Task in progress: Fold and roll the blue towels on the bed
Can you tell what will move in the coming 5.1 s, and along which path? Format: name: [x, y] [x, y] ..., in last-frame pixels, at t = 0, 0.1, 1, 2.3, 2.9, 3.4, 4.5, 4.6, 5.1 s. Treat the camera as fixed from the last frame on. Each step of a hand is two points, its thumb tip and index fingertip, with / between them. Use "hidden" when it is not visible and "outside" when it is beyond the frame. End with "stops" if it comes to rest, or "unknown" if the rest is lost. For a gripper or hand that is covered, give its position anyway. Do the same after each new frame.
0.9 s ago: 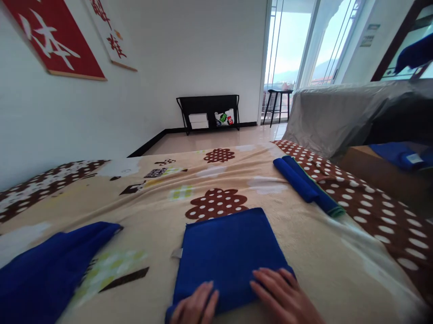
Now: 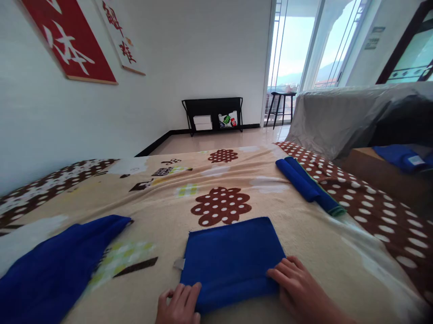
blue towel: [233, 265] [232, 265] [236, 264] [236, 265] [239, 285] [236, 290] [228, 264] [232, 257] outside
right hand: [284, 284]/[267, 277] [281, 281]/[263, 270] [271, 274]/[265, 250] [295, 288]/[273, 272] [287, 278]/[273, 268] [284, 292]/[265, 269] [272, 262]/[257, 245] [266, 251]/[258, 239] [256, 308]/[232, 272]

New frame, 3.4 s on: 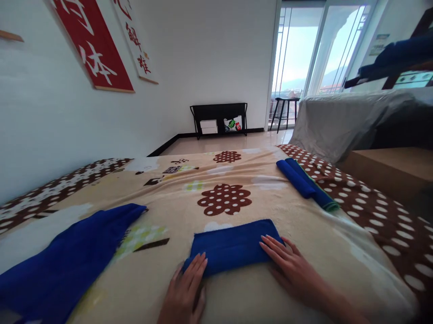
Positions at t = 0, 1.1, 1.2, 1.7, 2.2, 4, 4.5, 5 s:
blue towel: [233, 248] [228, 234] [232, 230] [252, 244] [264, 252] [302, 139] [300, 150] [296, 167]
blue towel: [71, 257] [71, 257] [71, 257] [71, 257] [71, 257] [71, 257] [122, 251] [199, 243]
left hand: [200, 284]/[210, 261] [203, 257]/[210, 239] [204, 245]/[207, 235] [258, 269]/[254, 255] [265, 284]/[271, 276] unknown
right hand: [276, 265]/[260, 245] [267, 243]/[255, 229] [262, 233]/[255, 224] [242, 227]/[229, 210] [260, 228]/[245, 213] [317, 141]/[316, 136] unknown

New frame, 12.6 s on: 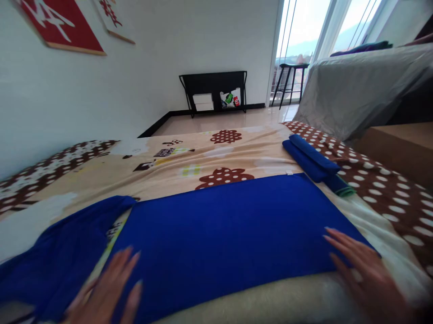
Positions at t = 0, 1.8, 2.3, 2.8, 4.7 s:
blue towel: [227, 238] hidden [229, 235] [228, 237] [237, 240]

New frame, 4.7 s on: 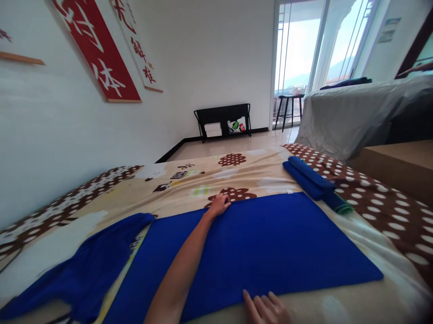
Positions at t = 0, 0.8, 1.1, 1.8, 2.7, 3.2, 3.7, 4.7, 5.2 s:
blue towel: [240, 252] [230, 205] [232, 224] [238, 233] [242, 242] [243, 248] [242, 235] [243, 241] [244, 246]
left hand: [233, 203]/[231, 198] [133, 150]/[138, 139] [161, 157]/[159, 155] [181, 280]/[192, 274] [235, 280]/[237, 252] [211, 209]/[208, 210] [211, 203]/[207, 200] [217, 210]/[214, 201] [215, 208]/[212, 199]
right hand: [257, 303]/[241, 290] [343, 115]/[336, 112] [289, 136]/[287, 134] [301, 259]/[294, 257] [255, 285]/[246, 256] [265, 205]/[266, 201] [262, 195]/[265, 192] [251, 201]/[251, 192] [252, 199]/[254, 190]

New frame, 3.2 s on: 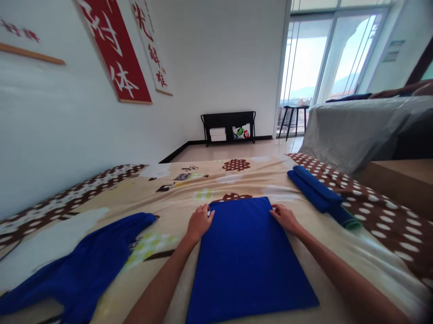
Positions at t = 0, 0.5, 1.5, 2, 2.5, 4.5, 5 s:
blue towel: [246, 257] [244, 243] [246, 249] [247, 255] stops
left hand: [215, 213]/[212, 213] [214, 207]/[210, 203] [221, 214]/[217, 205] [218, 211]/[216, 202] [212, 247]/[214, 230] unknown
right hand: [270, 213]/[271, 209] [266, 202]/[269, 199] [255, 207]/[256, 198] [257, 205]/[259, 197] [265, 235]/[267, 217] [333, 319]/[310, 301] [310, 287]/[305, 278]

